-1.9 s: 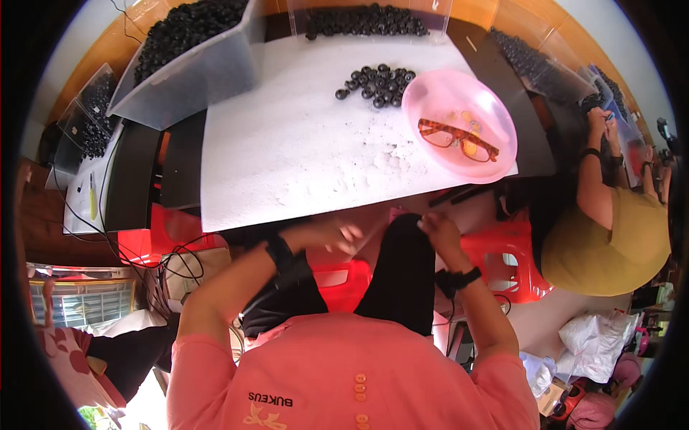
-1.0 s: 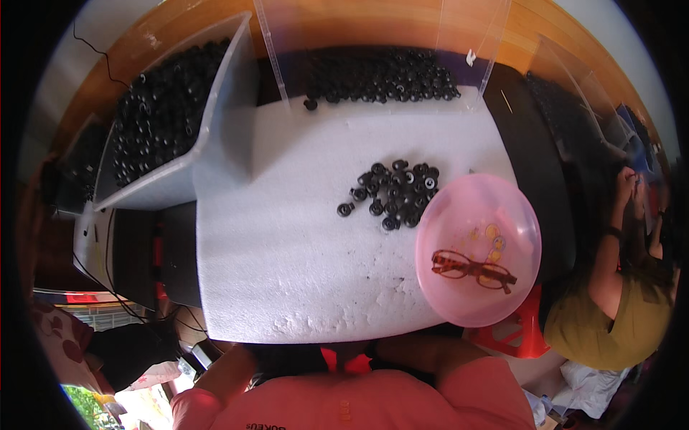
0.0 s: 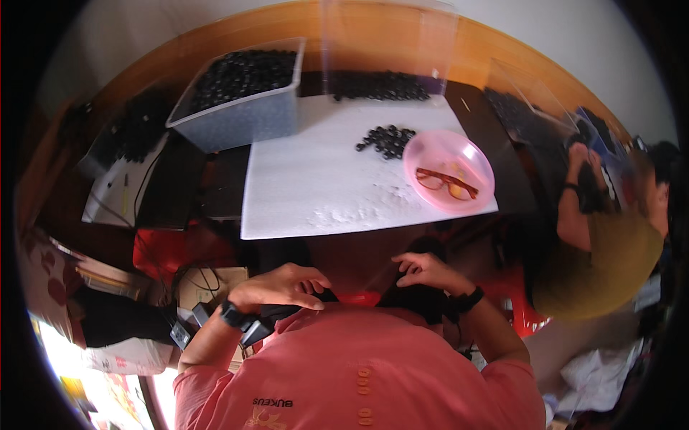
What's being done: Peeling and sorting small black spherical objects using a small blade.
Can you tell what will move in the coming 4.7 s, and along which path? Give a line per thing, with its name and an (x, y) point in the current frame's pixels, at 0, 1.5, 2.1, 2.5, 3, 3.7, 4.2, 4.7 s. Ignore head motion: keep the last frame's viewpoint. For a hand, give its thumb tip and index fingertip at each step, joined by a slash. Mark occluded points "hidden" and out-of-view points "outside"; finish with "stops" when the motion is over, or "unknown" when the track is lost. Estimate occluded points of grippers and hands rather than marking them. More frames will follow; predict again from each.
pink plastic bowl: (449, 172) (448, 168) (511, 158) (507, 158) (511, 151) stops
tortoiseshell eyeglasses: (447, 183) (446, 181) (505, 161) (500, 159) hidden hidden hidden hidden
pile of small black balls: (381, 87) (381, 87) (381, 87) (381, 87) (381, 87) (381, 87) (381, 87) (370, 96)
left hand: (322, 311)/(327, 289) (333, 166)/(338, 164) (331, 169)/(336, 165) (327, 170)/(332, 166) (334, 172)/(339, 169) (336, 192)/(340, 189) (316, 154)/(318, 152) (326, 149)/(310, 133)
right hand: (400, 286)/(393, 262) (475, 170)/(474, 159) (529, 176)/(531, 174) (524, 175)/(526, 177) (475, 103)/(479, 100) (430, 76)/(435, 84) (438, 81)/(437, 90) (432, 87)/(428, 97)

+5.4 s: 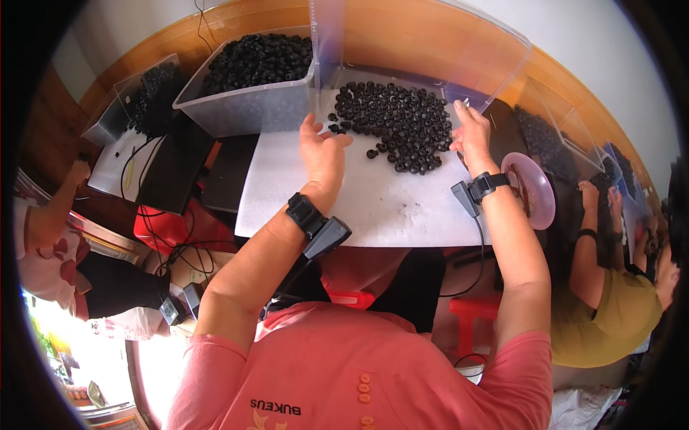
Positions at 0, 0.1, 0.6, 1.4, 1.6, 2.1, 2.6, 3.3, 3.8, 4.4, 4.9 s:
clear plastic bin with bluish tint: (409, 59) (410, 61) (407, 57) (402, 56) (406, 53) (409, 56) (417, 61) (426, 67) (423, 65) (422, 69) (420, 73)
pile of small black balls: (392, 112) (394, 114) (391, 119) (388, 121) (389, 121) (389, 121) (394, 127) (397, 136) stops
left hand: (346, 137)/(314, 115) (349, 138)/(315, 115) (332, 136)/(310, 113) (329, 136)/(313, 116) (330, 137)/(314, 116) (332, 136)/(315, 119) (330, 116)/(320, 112) (323, 107)/(325, 103) (319, 109)/(319, 104) (316, 109)/(315, 105) (312, 106)/(317, 109)
right hand: (456, 102)/(455, 107) (457, 101)/(455, 106) (458, 104)/(455, 109) (457, 107)/(454, 111) (456, 108)/(454, 114) (462, 107)/(454, 108) (468, 109)/(460, 108) (475, 111)/(463, 106) (472, 111)/(459, 107) (477, 108)/(460, 104) (477, 105)/(461, 100)

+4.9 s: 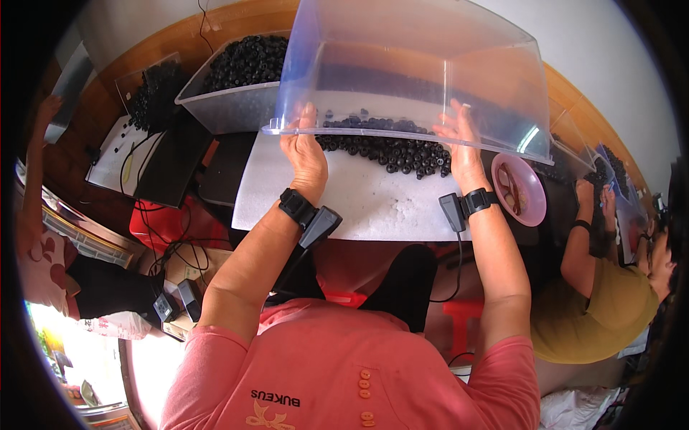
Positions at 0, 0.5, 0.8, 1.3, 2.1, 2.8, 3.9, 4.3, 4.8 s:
clear plastic bin with bluish tint: (411, 75) (418, 68) (438, 63) (356, 76) (175, 194) (186, 186) (187, 197) stops
translucent bin full of black balls: (235, 82) (235, 82) (235, 82) (235, 82) (235, 82) (235, 82) (235, 82) (235, 82) (248, 75)
pile of small black balls: (390, 145) (390, 145) (390, 145) (390, 145) (390, 145) (390, 145) (358, 145) (354, 146) (352, 148)
left hand: (308, 105)/(313, 108) (308, 106)/(310, 102) (313, 101)/(312, 96) (198, 150)/(184, 112) (87, 217)/(91, 194) (96, 224)/(92, 209) (94, 228)/(91, 218) (94, 229)/(92, 219) (96, 235)/(93, 223)
right hand: (466, 107)/(452, 102) (471, 107)/(455, 103) (474, 109)/(464, 102) (446, 147)/(441, 124) (229, 227)/(242, 235) (343, 88)/(345, 92) (358, 121)/(365, 122) (344, 142)/(352, 131) (320, 50)/(330, 60)

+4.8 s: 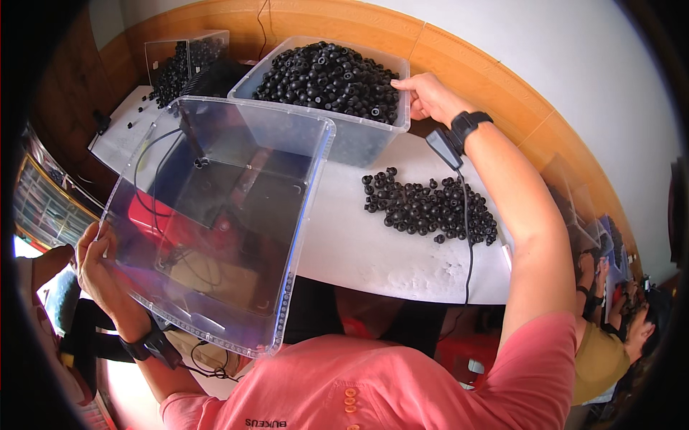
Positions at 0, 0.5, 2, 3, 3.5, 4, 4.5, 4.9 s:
clear plastic bin with bluish tint: (221, 215) (217, 219) (233, 192) (215, 197) (234, 203) stops
translucent bin full of black balls: (326, 95) (325, 96) (354, 98) (348, 102) (348, 102) (348, 102) (350, 96) (353, 98)
left hand: (98, 240)/(94, 223) (98, 245)/(91, 227) (112, 203)/(109, 187) (101, 205)/(97, 192) (79, 202)/(81, 185) (265, 58)/(254, 59) (293, 67)/(281, 66) (274, 72)/(272, 71)
right hand: (395, 80)/(401, 94) (397, 87)/(399, 86) (426, 84)/(431, 98) (320, 207)/(302, 148) (367, 182)/(357, 149) (450, 101)/(447, 109) (434, 88)/(436, 106) (419, 95)/(426, 96)

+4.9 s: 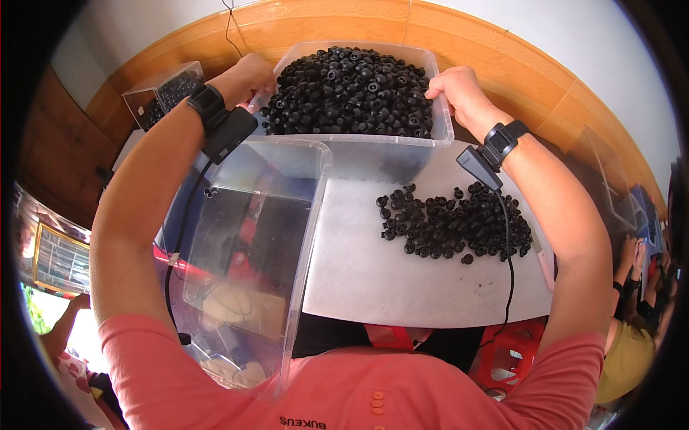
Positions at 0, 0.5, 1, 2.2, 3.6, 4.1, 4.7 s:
clear plastic bin with bluish tint: (245, 253) (245, 253) (245, 253) (245, 253) (271, 142) (304, 143) (304, 143)
translucent bin full of black balls: (353, 105) (367, 102) (425, 108) (466, 118) (466, 118) (463, 116) (449, 115)
left hand: (261, 93)/(258, 92) (271, 81)/(280, 81) (351, 73)/(345, 70) (361, 18)/(349, 16) (208, 188)/(176, 163) (200, 185)/(169, 136) (397, 42)/(400, 37)
right hand: (427, 89)/(435, 90) (450, 90)/(457, 87) (501, 102)/(497, 91) (580, 118)/(576, 102) (357, 183)/(383, 169) (533, 115)/(536, 110) (523, 112)/(530, 120)

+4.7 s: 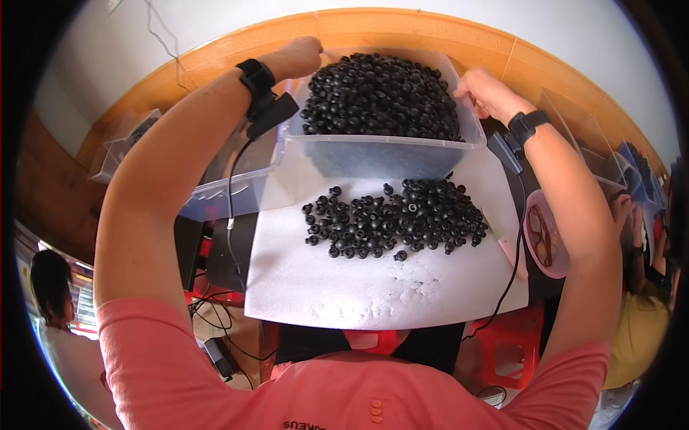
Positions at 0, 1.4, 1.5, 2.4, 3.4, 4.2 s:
clear plastic bin with bluish tint: (237, 172) (237, 172) (237, 172) (235, 141) (264, 116) (273, 138)
translucent bin full of black balls: (382, 111) (418, 119) (418, 119) (427, 120) stops
left hand: (311, 55)/(317, 49) (340, 66)/(345, 63) (341, 66)/(345, 61) (288, 150)/(281, 146) (329, 155)/(313, 137) (340, 285)/(340, 261)
right hand: (456, 88)/(465, 94) (489, 92)/(495, 95) (489, 92)/(493, 97) (484, 184)/(483, 173) (478, 192)/(481, 189) (553, 225)/(553, 219)

